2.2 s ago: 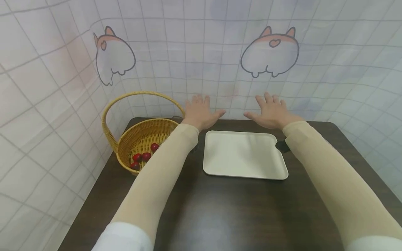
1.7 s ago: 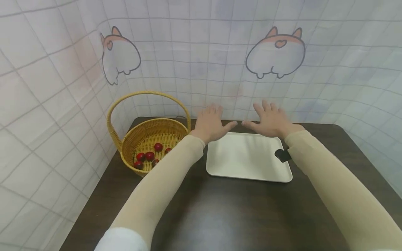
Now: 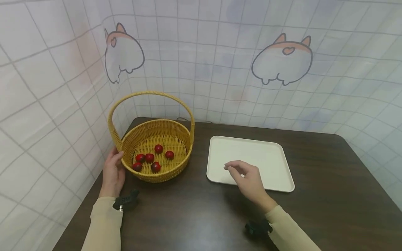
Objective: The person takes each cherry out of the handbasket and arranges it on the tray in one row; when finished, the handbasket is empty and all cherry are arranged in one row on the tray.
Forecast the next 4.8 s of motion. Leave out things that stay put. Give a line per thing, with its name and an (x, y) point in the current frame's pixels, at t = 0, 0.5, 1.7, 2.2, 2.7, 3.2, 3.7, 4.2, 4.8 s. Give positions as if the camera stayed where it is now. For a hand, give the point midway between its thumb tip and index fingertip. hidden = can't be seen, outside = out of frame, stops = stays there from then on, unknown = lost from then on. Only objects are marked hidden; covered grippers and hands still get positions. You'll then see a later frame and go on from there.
red cherry: (156, 167) (156, 167) (155, 168) (155, 167) (157, 148) (199, 143) (220, 151) (218, 155) (216, 156)
right hand: (226, 165) (184, 149) (155, 166) (154, 167) (156, 146) (197, 140) (217, 148) (216, 151) (214, 153)

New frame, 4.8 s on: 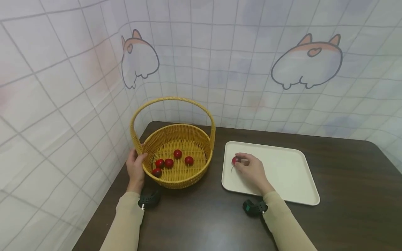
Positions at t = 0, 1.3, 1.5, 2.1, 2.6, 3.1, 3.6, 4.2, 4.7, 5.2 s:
red cherry: (189, 161) (189, 161) (189, 161) (189, 161) (188, 160) (193, 151) (227, 158) (243, 163) (240, 164) (239, 164)
right hand: (233, 158) (227, 151) (212, 154) (185, 153) (185, 159) (191, 150) (223, 154) (240, 159) stops

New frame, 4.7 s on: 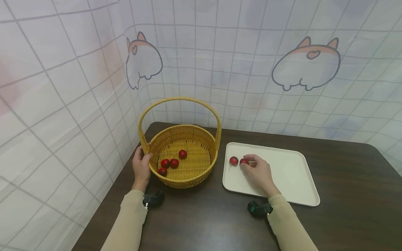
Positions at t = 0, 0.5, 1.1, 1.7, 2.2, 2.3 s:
right hand: (241, 159) (242, 157) (250, 152) (209, 158) (182, 156) (180, 156)

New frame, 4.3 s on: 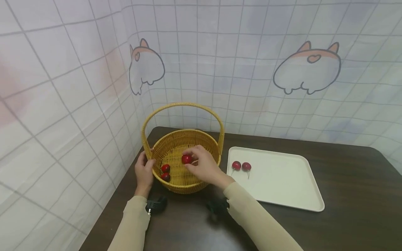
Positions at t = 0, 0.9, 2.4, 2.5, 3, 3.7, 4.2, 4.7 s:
red cherry: (187, 160) (245, 163) (257, 168) stops
right hand: (185, 159) (240, 162) (253, 166) (253, 166) (254, 165) (236, 160) (201, 153) (188, 148)

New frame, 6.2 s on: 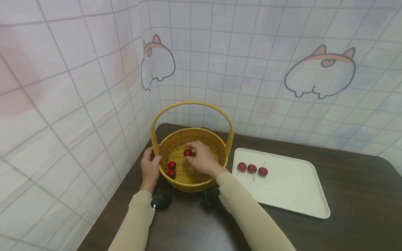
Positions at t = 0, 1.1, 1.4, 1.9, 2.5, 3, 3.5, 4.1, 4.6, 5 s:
red cherry: (188, 153) (244, 162) (262, 167) (274, 172) stops
right hand: (185, 152) (240, 161) (257, 165) (270, 169) (269, 170) (269, 170) (278, 168) (235, 158) (190, 159) (181, 166)

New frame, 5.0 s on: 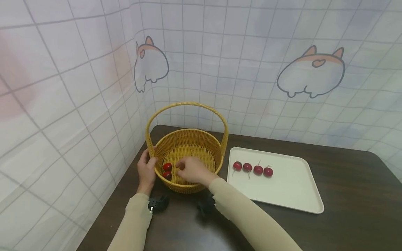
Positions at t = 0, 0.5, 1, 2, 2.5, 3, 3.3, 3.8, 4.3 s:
red cherry: (167, 176) (167, 176) (171, 177) (212, 165) (248, 171) (278, 167) (284, 171) (280, 174) (279, 174)
right hand: (176, 168) (170, 174) (171, 178) (209, 165) (243, 171) (272, 166) (277, 168) (274, 171) (274, 171)

